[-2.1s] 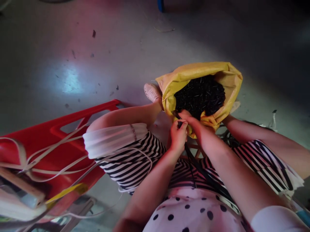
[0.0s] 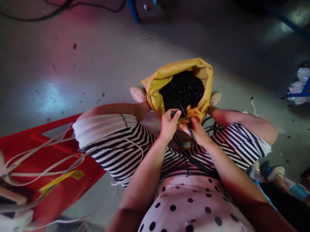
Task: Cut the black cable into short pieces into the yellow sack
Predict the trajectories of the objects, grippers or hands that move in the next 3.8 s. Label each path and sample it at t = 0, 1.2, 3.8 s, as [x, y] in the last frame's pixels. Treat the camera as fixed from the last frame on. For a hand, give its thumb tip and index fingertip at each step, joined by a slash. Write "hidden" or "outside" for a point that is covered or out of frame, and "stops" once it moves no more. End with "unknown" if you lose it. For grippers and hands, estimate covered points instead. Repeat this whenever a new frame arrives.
left hand: [183, 108]/[179, 112] [166, 105]/[171, 116] [173, 103]/[174, 114]

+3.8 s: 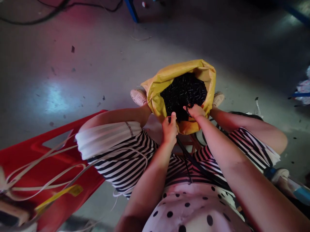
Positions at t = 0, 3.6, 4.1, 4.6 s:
scissors with black and orange handles: hidden [181, 102] [185, 108] [189, 128]

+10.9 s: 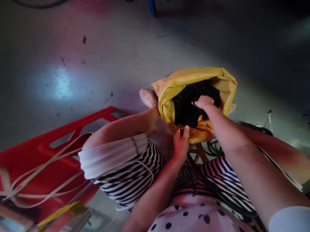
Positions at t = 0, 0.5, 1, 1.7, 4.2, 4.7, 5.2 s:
black cable: [196, 168] [196, 169] [196, 168] [196, 165] [199, 166] [198, 183] [197, 177]
scissors with black and orange handles: [194, 103] [197, 104] [194, 102] hidden [203, 116] [216, 159] [209, 148]
left hand: [188, 124]/[186, 134] [190, 124]/[188, 134] [190, 124]/[188, 135] [189, 125]/[186, 136] [189, 119]/[187, 127] [210, 135]/[205, 139] [201, 127]/[193, 126]
right hand: [192, 103]/[200, 102] [193, 104]/[200, 103] [191, 101]/[197, 100] [188, 102]/[192, 99] [194, 118]/[203, 119] [215, 169]/[213, 161] [202, 154]/[206, 153]

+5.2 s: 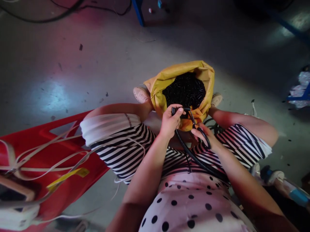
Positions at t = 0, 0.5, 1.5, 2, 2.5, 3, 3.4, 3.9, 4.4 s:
scissors with black and orange handles: [196, 126] [192, 124] [191, 121] [182, 101] [182, 98] [189, 119] [193, 120] stops
left hand: [186, 105]/[180, 107] [186, 108]/[181, 109] [180, 107]/[177, 116] [181, 107]/[176, 115] unknown
right hand: [190, 129]/[195, 133] [184, 126]/[188, 126] [181, 120]/[189, 124] [178, 101]/[188, 100] [178, 100]/[185, 100] [180, 123]/[190, 124] stops

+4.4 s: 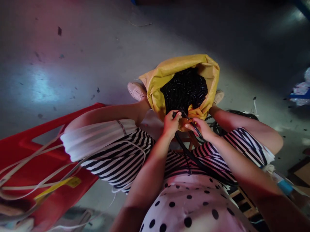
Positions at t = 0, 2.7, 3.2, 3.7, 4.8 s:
scissors with black and orange handles: [192, 124] hidden [207, 114] [206, 102] [194, 117]
left hand: [180, 112]/[180, 113] [161, 101]/[170, 107] [179, 102]/[183, 107] [191, 105]/[188, 110] [184, 104]/[183, 107]

